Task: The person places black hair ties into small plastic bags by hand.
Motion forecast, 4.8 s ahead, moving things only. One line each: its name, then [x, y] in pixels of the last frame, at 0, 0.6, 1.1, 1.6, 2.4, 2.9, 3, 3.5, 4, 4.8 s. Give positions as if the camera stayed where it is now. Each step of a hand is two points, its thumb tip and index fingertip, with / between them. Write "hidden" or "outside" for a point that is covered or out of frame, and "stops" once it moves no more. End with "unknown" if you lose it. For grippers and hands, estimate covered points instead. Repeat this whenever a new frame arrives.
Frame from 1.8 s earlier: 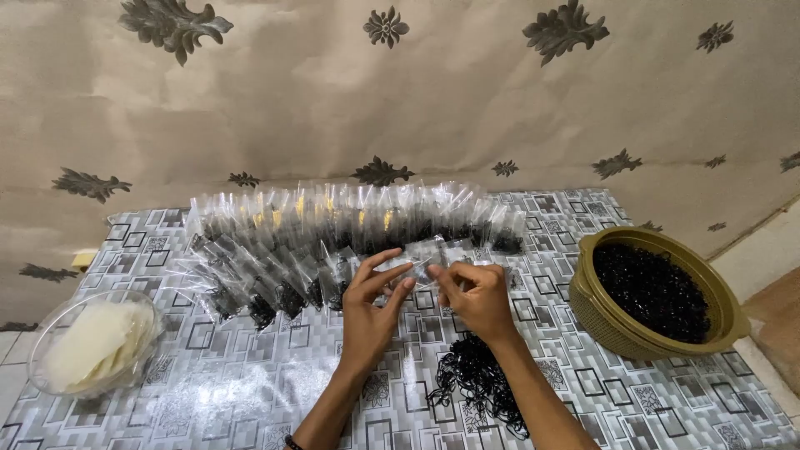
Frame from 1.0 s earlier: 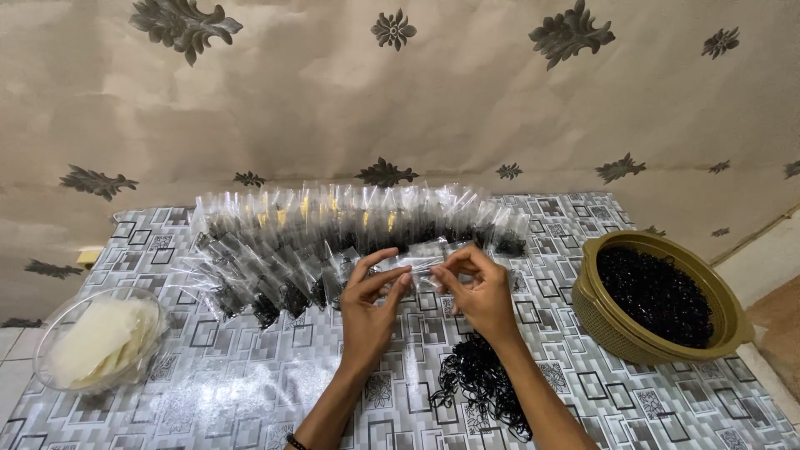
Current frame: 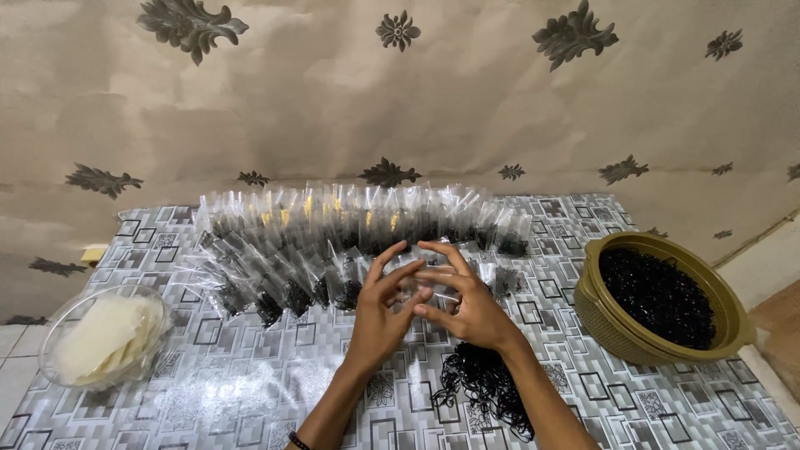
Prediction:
small clear plastic bag: [421, 278] [426, 270] [430, 271] [434, 274] [422, 284] [426, 280] [431, 279] [448, 289] [458, 290] [465, 307]
pinch of black hair ties: hidden hidden hidden hidden hidden hidden hidden hidden [478, 365] [492, 312]
left hand: [433, 290]/[426, 260] [424, 283]/[429, 266] [419, 284]/[433, 269] [428, 293]/[439, 276] [415, 282]/[423, 277] [413, 278]/[419, 274] [421, 283]/[425, 278] [438, 303]/[441, 288] [442, 308]/[447, 288] [452, 321]/[457, 301]
right hand: [413, 309]/[408, 276] [414, 303]/[408, 294] [419, 298]/[418, 291] [428, 288]/[428, 297] [421, 286]/[425, 291] [455, 266]/[460, 255] [457, 300]/[462, 273] [485, 385]/[467, 358] [484, 384]/[470, 358] [500, 325]/[491, 304]

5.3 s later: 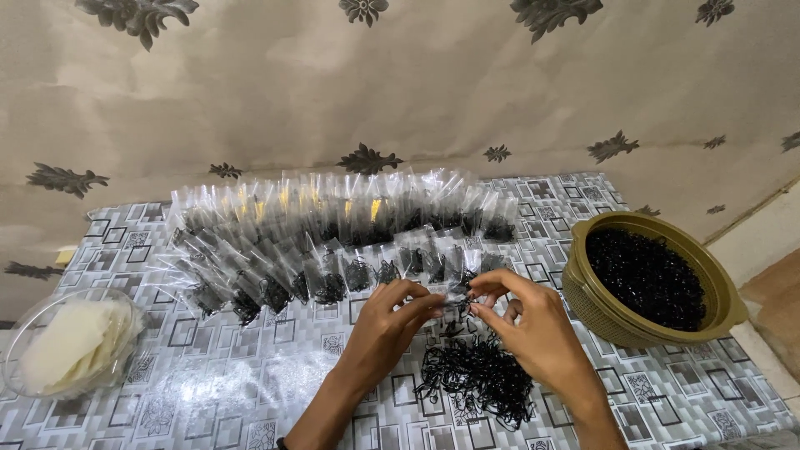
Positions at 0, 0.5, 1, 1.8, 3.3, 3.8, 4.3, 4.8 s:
small clear plastic bag: [448, 297] [444, 293] [434, 299] [414, 283] [443, 310] [443, 310] [406, 279] [410, 279]
pinch of black hair ties: [465, 302] [463, 289] [438, 306] hidden hidden hidden hidden hidden
pinch of black hair ties: hidden hidden hidden [454, 317] [465, 306] [467, 292] hidden hidden
left hand: [438, 320]/[444, 299] [427, 309]/[435, 291] [423, 298]/[431, 289] [405, 284]/[412, 274] [435, 321]/[443, 306] [431, 318]/[441, 304] [396, 282]/[401, 268] [399, 283]/[408, 272]
right hand: [478, 315]/[473, 286] [483, 306]/[472, 291] [467, 333]/[431, 303] [456, 330]/[448, 314] [466, 320]/[466, 300] [475, 297]/[473, 288] [435, 341]/[403, 318] [406, 373]/[404, 341]

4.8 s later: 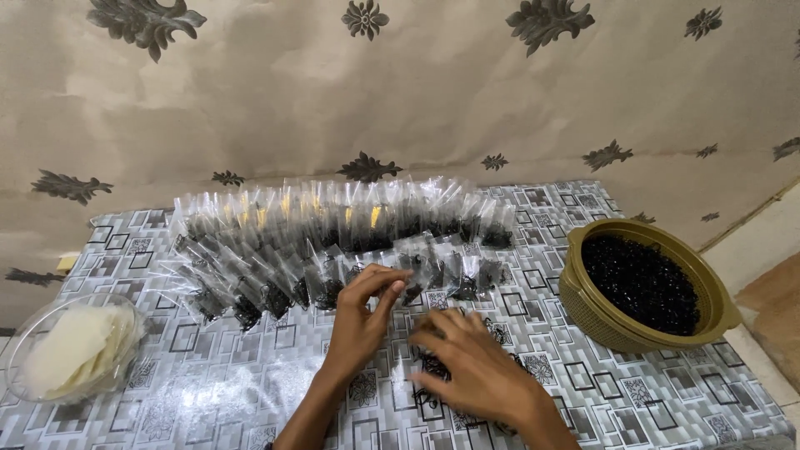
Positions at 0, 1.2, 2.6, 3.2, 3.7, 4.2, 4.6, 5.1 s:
small clear plastic bag: [412, 284] [442, 314] [410, 288] [406, 284] [412, 288] [437, 307] [444, 310] [422, 298]
pinch of black hair ties: [431, 364] [455, 313] hidden hidden hidden hidden hidden hidden
pinch of black hair ties: hidden hidden hidden hidden [482, 347] [461, 303] [451, 306] hidden
left hand: [402, 288]/[410, 277] [430, 322]/[437, 308] [400, 290]/[408, 280] [397, 283]/[405, 275] [405, 292]/[407, 284] [428, 317]/[430, 304] [430, 320]/[435, 307] [411, 293]/[422, 286]
right hand: [408, 378]/[406, 346] [464, 321]/[457, 306] [417, 376]/[415, 370] [427, 404]/[404, 373] [491, 371]/[475, 340] [465, 309]/[457, 297] [461, 314]/[457, 295] [444, 360]/[435, 311]

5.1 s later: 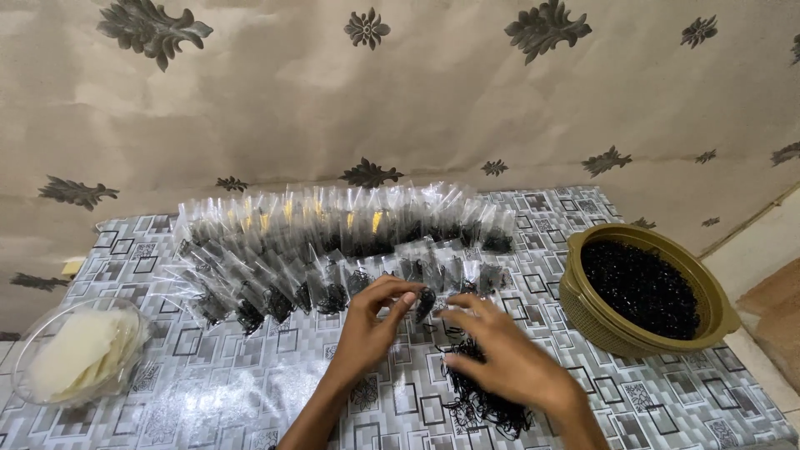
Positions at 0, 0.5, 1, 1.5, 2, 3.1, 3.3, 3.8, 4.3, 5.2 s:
small clear plastic bag: [424, 301] [412, 291] [411, 295] [436, 301] [436, 309] [443, 307] [465, 282] [514, 236] [520, 241] [508, 238]
left hand: [413, 297]/[424, 290] [403, 289]/[405, 284] [410, 296]/[391, 282] [434, 328]/[433, 289] [433, 329]/[439, 314] [431, 326]/[434, 311] [437, 330]/[433, 292] [436, 331]/[440, 309] [352, 322]/[347, 271] [54, 344]/[52, 337]
right hand: [446, 363]/[436, 315] [467, 348]/[461, 322] [469, 330]/[458, 301] [456, 311]/[454, 292] [441, 309]/[435, 315] [439, 323]/[443, 301] [477, 286]/[490, 260] [518, 241]/[525, 222] [508, 245]/[525, 223] [487, 252]/[518, 211]

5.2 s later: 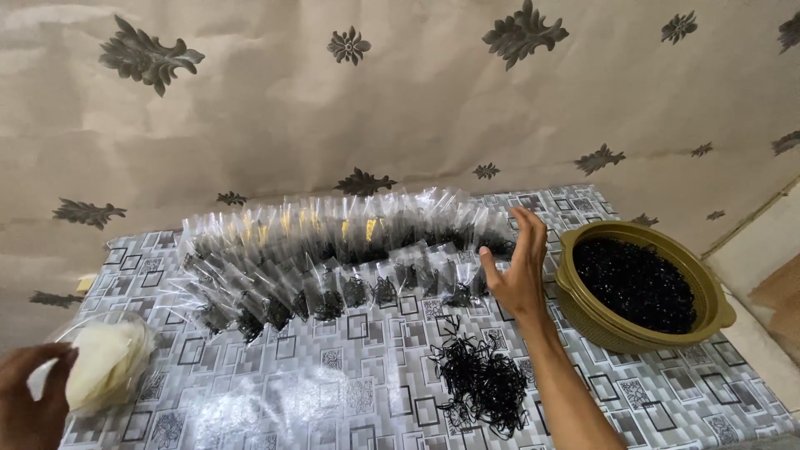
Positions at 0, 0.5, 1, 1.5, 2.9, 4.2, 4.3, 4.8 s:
small clear plastic bag: [45, 373] [416, 298] [417, 299] [420, 298] [416, 291] [412, 293] [410, 292] [405, 289]
left hand: [74, 352]/[71, 346] [411, 305]/[414, 303] [412, 303]/[403, 280] [402, 298]/[405, 287] [416, 305]/[407, 277] [412, 303]/[422, 284] [416, 307]/[423, 283] [414, 309]/[418, 284]
right hand: [483, 252]/[512, 210] [424, 303]/[418, 284] [428, 298]/[423, 294] [435, 288]/[431, 282] [430, 293]/[438, 281] [415, 310]/[402, 309] [412, 314]/[401, 310] [407, 317]/[396, 308]

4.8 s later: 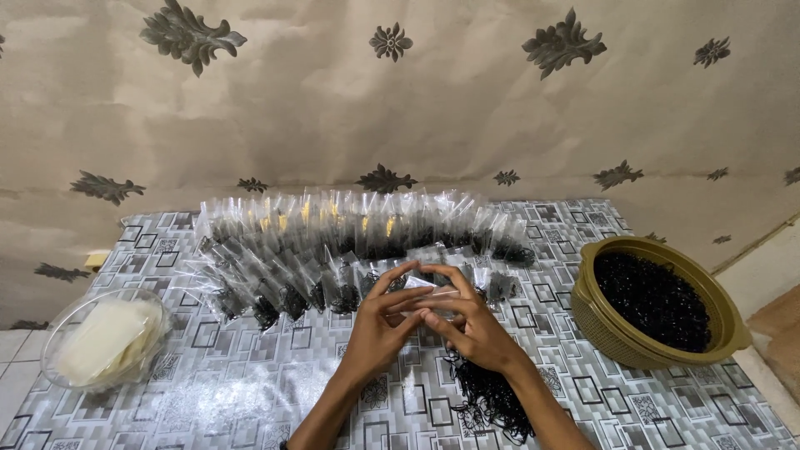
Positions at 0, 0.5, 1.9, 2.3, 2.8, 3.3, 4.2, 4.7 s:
left hand: [430, 311]/[434, 286] [433, 312]/[436, 286] [425, 305]/[432, 296] [428, 314]/[431, 300] [411, 296]/[415, 287] [414, 300]/[420, 294] [417, 304]/[421, 289] [420, 304]/[423, 289]
right hand: [423, 318]/[410, 309] [427, 316]/[413, 304] [423, 328]/[415, 311] [421, 330]/[414, 315] [425, 320]/[423, 314] [432, 312]/[430, 298] [435, 307]/[431, 281] [436, 305]/[429, 299]

